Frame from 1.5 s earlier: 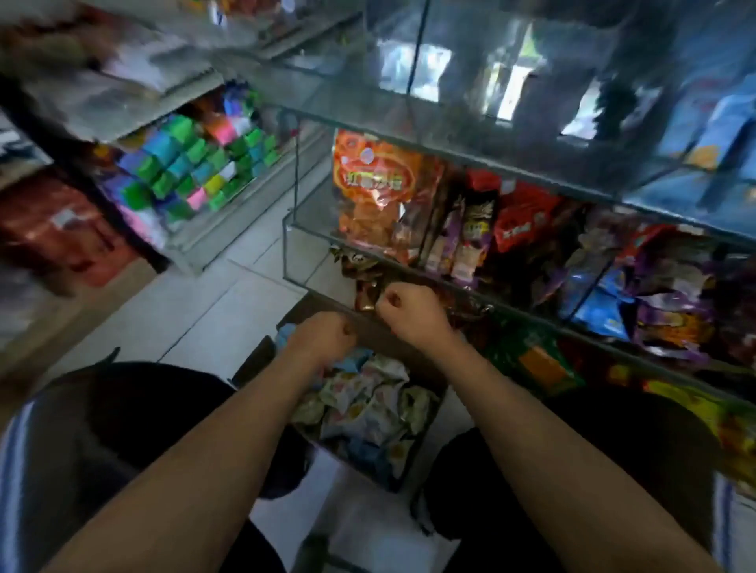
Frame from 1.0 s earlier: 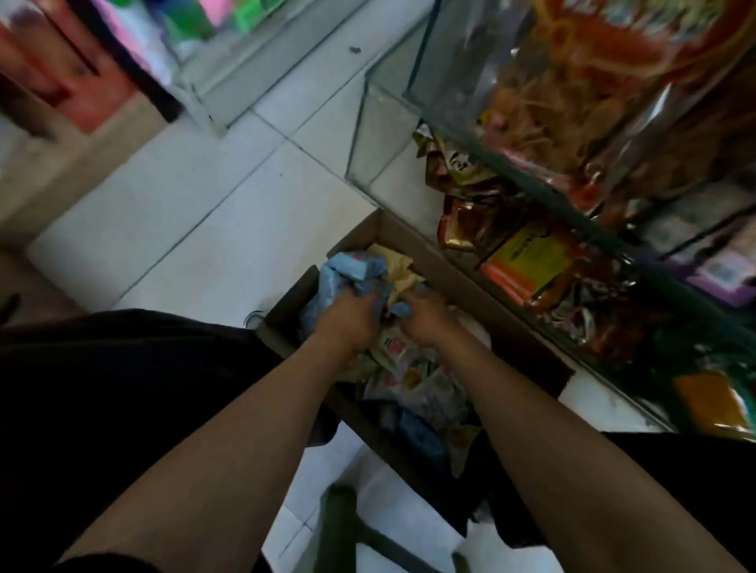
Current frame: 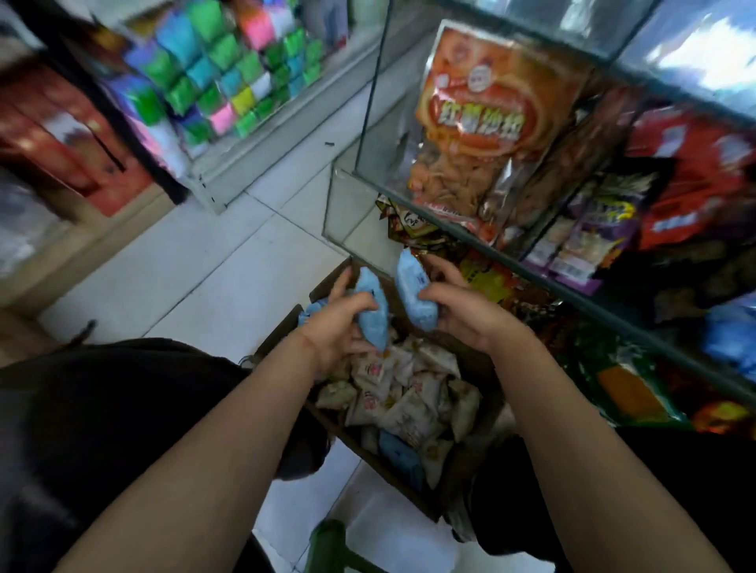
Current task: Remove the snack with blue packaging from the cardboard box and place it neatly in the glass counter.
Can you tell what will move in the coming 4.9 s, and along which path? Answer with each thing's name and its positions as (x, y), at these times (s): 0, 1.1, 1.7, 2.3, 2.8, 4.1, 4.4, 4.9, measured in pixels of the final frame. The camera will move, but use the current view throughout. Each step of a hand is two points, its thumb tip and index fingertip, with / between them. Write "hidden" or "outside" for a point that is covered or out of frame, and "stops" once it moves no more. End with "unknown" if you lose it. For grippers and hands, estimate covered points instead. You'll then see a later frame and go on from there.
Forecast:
blue snack packet: (372, 307) (409, 273) (396, 319) (396, 317) outside hidden hidden outside
blue snack packet: (415, 291) (484, 299) (456, 295) (490, 301) hidden outside outside outside
left hand: (377, 303)/(363, 267) (412, 279)/(387, 245) (416, 277)/(443, 269) (432, 283)/(438, 286) outside unknown
right hand: (417, 291)/(418, 259) (486, 275)/(472, 266) (483, 283)/(475, 247) (474, 313)/(470, 323) unknown

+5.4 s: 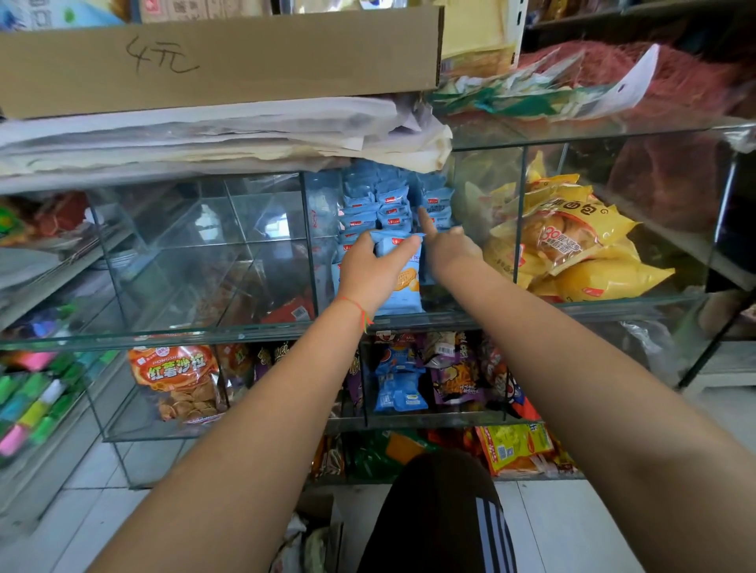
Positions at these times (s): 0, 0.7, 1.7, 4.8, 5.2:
blue snack packet: (435, 242) (441, 261) (443, 279) stops
left hand: (417, 233)/(398, 246) (396, 215)/(393, 237) (413, 301)/(406, 232) (457, 293)/(437, 234) (457, 292)/(435, 234)
right hand: (441, 257)/(426, 204) (416, 198)/(412, 214) (445, 276)/(447, 237) unknown

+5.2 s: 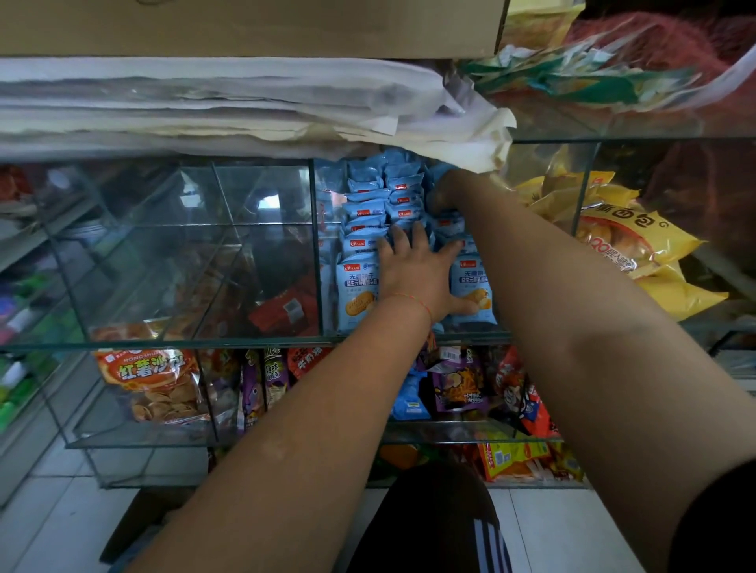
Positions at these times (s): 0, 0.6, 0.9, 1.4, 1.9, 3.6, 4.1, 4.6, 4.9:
left hand: (479, 303)/(455, 233) (476, 301)/(445, 239) (467, 307)/(435, 227) (461, 301)/(431, 216) (470, 299)/(448, 227) (123, 566)/(118, 572) outside outside outside

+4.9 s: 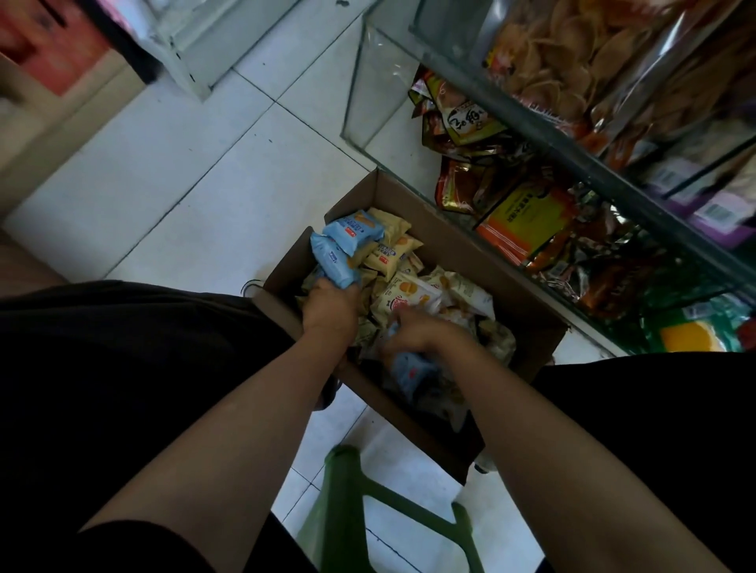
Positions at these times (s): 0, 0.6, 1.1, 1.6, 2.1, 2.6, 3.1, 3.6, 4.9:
blue snack packet: (314, 281) (394, 281) (510, 238) (496, 230) (510, 271) hidden hidden hidden hidden
blue snack packet: (408, 366) (471, 271) (733, 270) (718, 248) (650, 268) hidden hidden hidden hidden
left hand: (347, 310)/(352, 281) (402, 298)/(397, 255) (564, 194)/(577, 226) (552, 198)/(550, 210) (580, 202)/(588, 236) unknown
right hand: (376, 349)/(391, 322) (483, 252)/(451, 244) (710, 212)/(678, 214) (713, 232)/(674, 208) (711, 217)/(649, 189) unknown

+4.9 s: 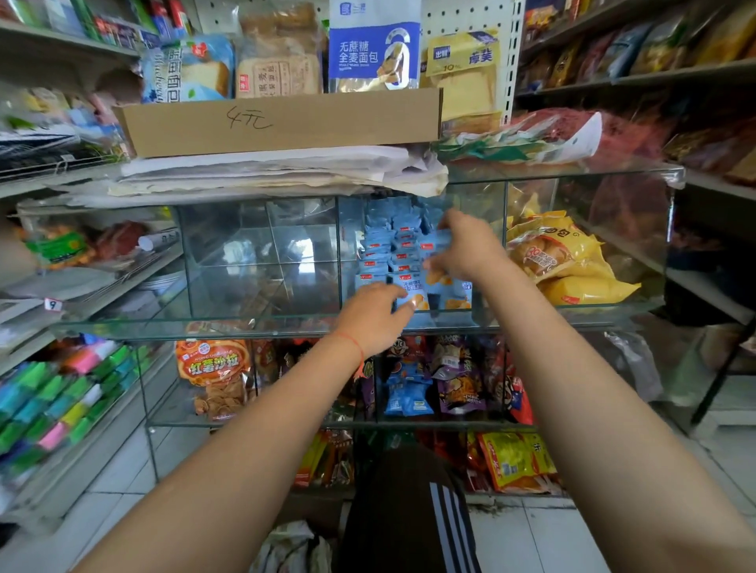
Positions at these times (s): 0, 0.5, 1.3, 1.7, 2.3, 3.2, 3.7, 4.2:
blue snack packet: hidden hidden hidden hidden (166, 533) (181, 544) (152, 470) (236, 343)
blue snack packet: outside outside outside outside outside (221, 532) (169, 434) (247, 320)
left hand: (412, 300)/(405, 289) (426, 298)/(415, 304) (425, 301)/(415, 308) (366, 307)/(356, 327) (152, 554)/(146, 561) (190, 565)/(181, 533) (148, 453)/(153, 466) (227, 322)/(246, 320)
right hand: (426, 264)/(439, 230) (449, 279)/(445, 254) (460, 274)/(451, 253) (384, 261)/(389, 258) (192, 506)/(203, 512) (213, 550)/(230, 533) (158, 429)/(157, 449) (250, 297)/(256, 311)

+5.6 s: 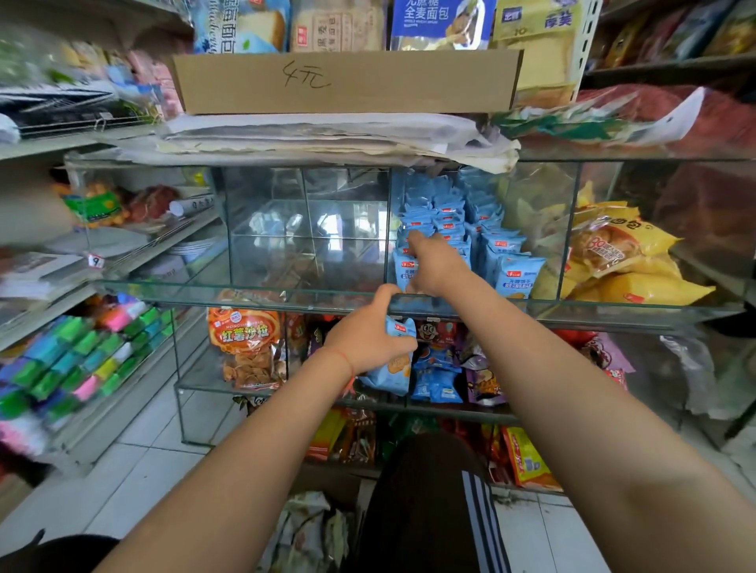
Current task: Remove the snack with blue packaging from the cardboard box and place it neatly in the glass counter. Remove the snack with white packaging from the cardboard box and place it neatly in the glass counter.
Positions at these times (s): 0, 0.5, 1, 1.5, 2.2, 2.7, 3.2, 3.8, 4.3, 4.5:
blue snack packet: (391, 357) (419, 318) (457, 244) (460, 273) (452, 276) (462, 288) hidden hidden hidden hidden
white snack packet: hidden hidden hidden hidden hidden hidden (232, 531) (257, 538) (245, 526) (243, 521)
left hand: (412, 339)/(402, 294) (415, 290)/(406, 274) (416, 255)/(416, 239) (441, 286)/(426, 293) (441, 285)/(429, 295) (357, 312)/(349, 326) (211, 475)/(207, 489) (223, 532)/(220, 554) (243, 516)/(241, 527) (242, 512)/(235, 526)
right hand: (415, 285)/(410, 245) (418, 234)/(427, 236) (442, 235)/(459, 213) (461, 266)/(451, 242) (464, 284)/(451, 257) (355, 274)/(356, 283) (240, 458)/(246, 465) (250, 539)/(254, 535) (265, 505)/(267, 499) (287, 503)/(284, 484)

